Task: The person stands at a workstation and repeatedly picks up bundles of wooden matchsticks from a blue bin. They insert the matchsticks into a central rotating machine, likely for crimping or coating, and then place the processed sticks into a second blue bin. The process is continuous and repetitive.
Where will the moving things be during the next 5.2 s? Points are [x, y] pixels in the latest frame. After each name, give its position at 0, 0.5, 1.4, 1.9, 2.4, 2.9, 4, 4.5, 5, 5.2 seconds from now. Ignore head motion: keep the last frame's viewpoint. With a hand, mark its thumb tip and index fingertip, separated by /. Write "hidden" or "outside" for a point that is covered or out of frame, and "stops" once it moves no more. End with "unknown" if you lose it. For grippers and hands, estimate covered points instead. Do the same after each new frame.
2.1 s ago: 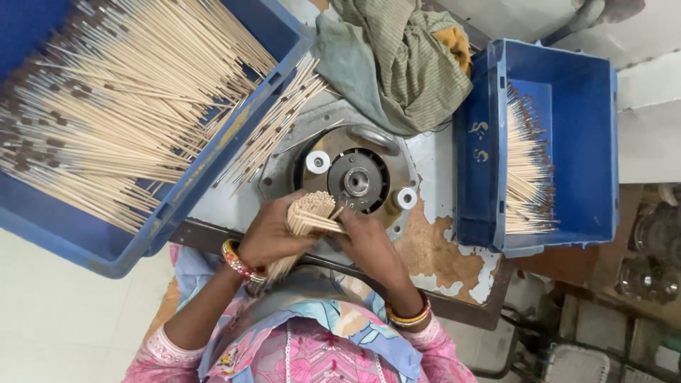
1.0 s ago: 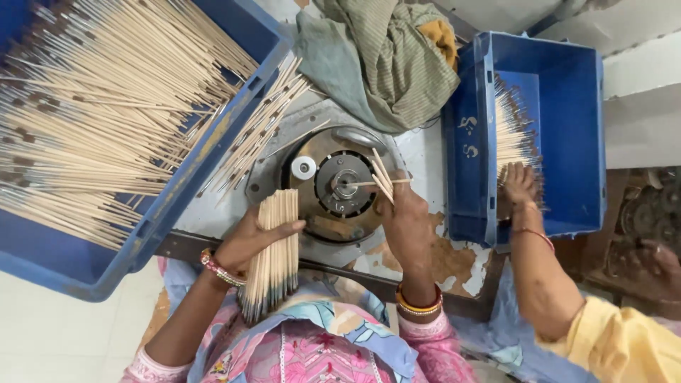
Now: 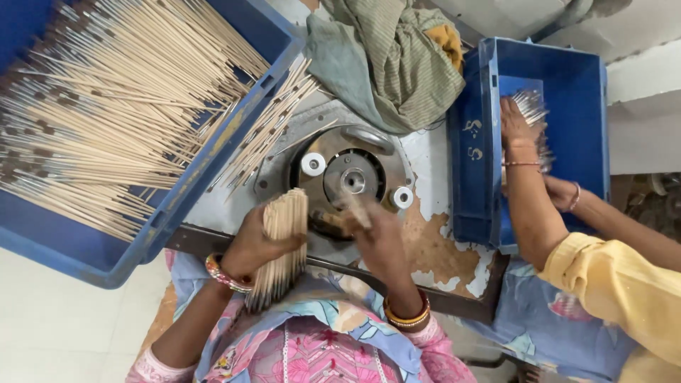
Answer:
bundle of wooden brush sticks: [279, 245] [266, 250] [269, 251] [275, 244] [273, 249] [271, 248] [265, 241] [281, 237] [284, 233] [278, 233]
small bunch of wooden brush sticks: [356, 211] [359, 173] [358, 178] [399, 191] [373, 190] [363, 167] [361, 167] [357, 169] [314, 211] [397, 184]
left hand: [304, 238]/[299, 212] [286, 231]/[283, 217] [292, 236]/[289, 217] [304, 233]/[301, 206] [299, 234]/[295, 208] [295, 223]/[292, 198] [289, 226]/[288, 203] [301, 218]/[298, 203] [304, 235]/[305, 203] [302, 230]/[302, 202]
right hand: [350, 215]/[346, 203] [368, 192]/[368, 178] [369, 192]/[369, 180] [370, 206]/[370, 195] [356, 204]/[351, 193] [365, 184]/[370, 176] [364, 184]/[360, 165] [380, 191]/[375, 172] [331, 222]/[329, 210] [371, 201]/[370, 193]

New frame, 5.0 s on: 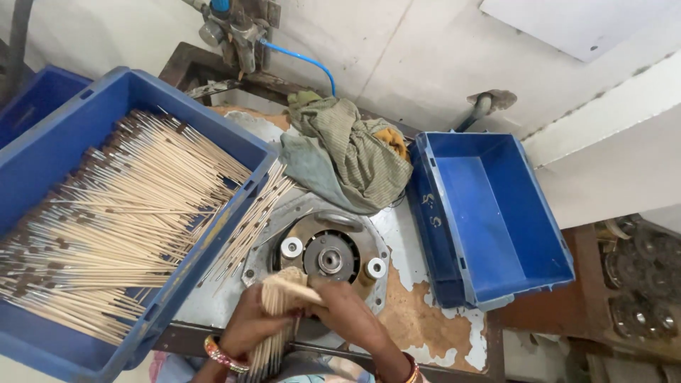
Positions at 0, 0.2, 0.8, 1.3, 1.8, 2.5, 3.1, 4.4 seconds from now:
bundle of wooden brush sticks: [275, 317] [269, 318] [270, 316] [266, 317] [268, 321] [262, 322] [261, 325] [255, 326]
small bunch of wooden brush sticks: [300, 290] [369, 256] [312, 278] [331, 244] [316, 279] [336, 251] [286, 288] [326, 257]
left hand: [293, 316]/[291, 286] [291, 312]/[289, 286] [293, 312]/[291, 286] [287, 306]/[280, 284] [292, 310]/[289, 284] [276, 307]/[273, 296] [280, 302]/[276, 287] [270, 310]/[265, 302]
right hand: [316, 299]/[313, 288] [349, 275]/[347, 268] [315, 291]/[313, 276] [355, 266]/[353, 255] [320, 291]/[318, 278] [341, 266]/[338, 256] [302, 303]/[299, 284] [341, 267]/[340, 252]

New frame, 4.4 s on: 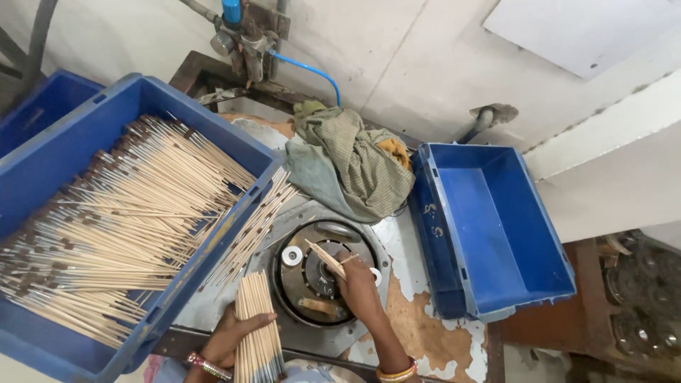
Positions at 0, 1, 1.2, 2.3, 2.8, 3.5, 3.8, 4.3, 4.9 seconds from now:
bundle of wooden brush sticks: [256, 328] [263, 321] [272, 316] [266, 321] [266, 320] [260, 322] [279, 319] [263, 324] [268, 321]
small bunch of wooden brush sticks: [328, 260] [338, 256] [307, 292] [341, 250] [336, 267] [324, 256] [313, 296] [325, 258] [334, 256]
left hand: [272, 312]/[267, 304] [279, 310]/[275, 298] [293, 315]/[292, 288] [289, 305]/[283, 288] [288, 313]/[284, 292] [272, 310]/[269, 300] [298, 318]/[298, 285] [277, 311]/[277, 300] [288, 306]/[278, 287]
right hand: [342, 269]/[342, 254] [336, 267]/[337, 254] [317, 295]/[318, 274] [354, 270]/[356, 265] [331, 277]/[329, 265] [336, 268]/[337, 255] [316, 307]/[317, 292] [338, 270]/[338, 252] [354, 271]/[352, 256]

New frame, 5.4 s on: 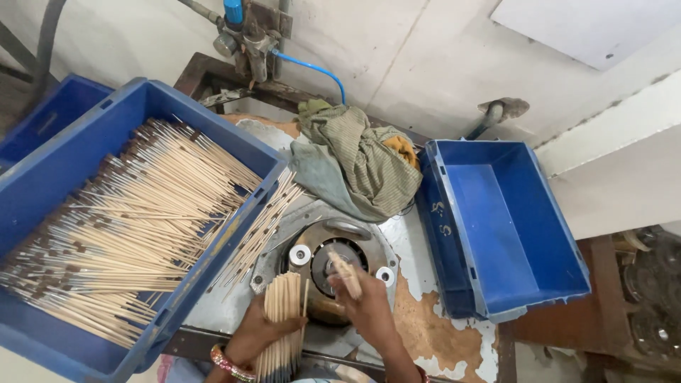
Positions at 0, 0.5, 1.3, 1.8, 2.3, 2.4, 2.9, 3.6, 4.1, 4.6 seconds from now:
bundle of wooden brush sticks: [281, 324] [275, 326] [279, 325] [289, 323] [275, 326] [277, 329] [289, 332] [278, 342] [306, 349] [311, 356]
small bunch of wooden brush sticks: [346, 274] [338, 266] [341, 264] [308, 301] [340, 264] [340, 268] [328, 306] [360, 263] [358, 286] [366, 298]
left hand: [302, 320]/[298, 298] [291, 311]/[291, 307] [294, 311]/[293, 303] [308, 324]/[307, 294] [290, 320]/[288, 303] [290, 323]/[290, 305] [312, 333]/[316, 305] [297, 323]/[293, 308] [324, 339]/[318, 315] [330, 348]/[328, 314]
right hand: [338, 285]/[340, 270] [353, 280]/[352, 258] [359, 274]/[356, 257] [325, 304]/[331, 284] [355, 277]/[354, 258] [351, 276]/[352, 260] [340, 330]/[334, 308] [356, 282]/[357, 274] [341, 298]/[342, 301] [355, 300]/[348, 292]

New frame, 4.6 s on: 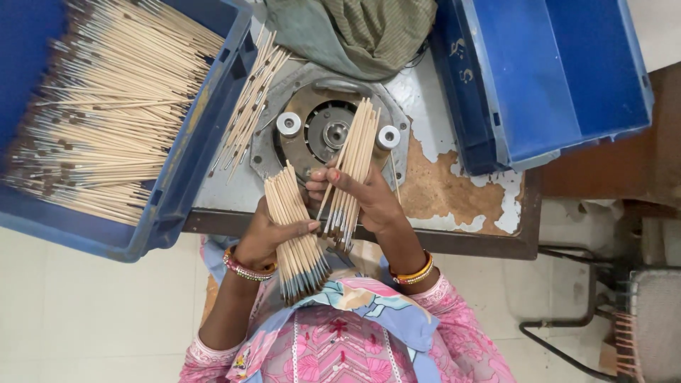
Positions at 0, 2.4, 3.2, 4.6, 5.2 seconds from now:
bundle of wooden brush sticks: [295, 234] hidden [302, 218] [288, 201] [312, 220]
right hand: [336, 173]/[330, 165] [313, 234]/[309, 206] [393, 182]/[401, 177] [349, 223]/[343, 216] [321, 228]/[322, 209]

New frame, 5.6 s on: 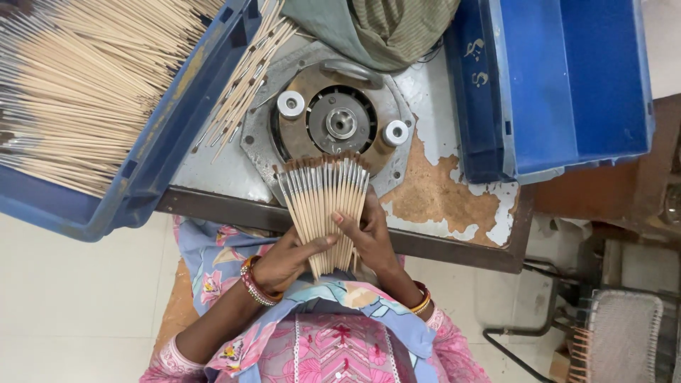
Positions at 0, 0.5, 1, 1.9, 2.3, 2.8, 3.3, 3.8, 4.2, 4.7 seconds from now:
bundle of wooden brush sticks: [323, 211] [325, 211] [339, 219] [525, 152] [531, 118] [541, 127] [537, 123] [534, 133] [523, 151] [523, 151]
thick bundle of wooden brush sticks: hidden hidden hidden hidden outside outside outside outside [205, 104] [249, 202]
left hand: [331, 240]/[340, 217] [334, 243]/[338, 221] [356, 272]/[361, 242] [185, 131]/[187, 114] outside outside outside outside [227, 91]/[208, 41] [286, 183]/[291, 157]
right hand: [337, 214]/[345, 185] [332, 220]/[343, 189] [321, 261]/[315, 213] [523, 136]/[520, 122] [523, 117]/[524, 117] [531, 118]/[531, 120] [525, 114]/[527, 117] [522, 117]/[525, 119] [350, 76]/[355, 53] [236, 142]/[224, 124]

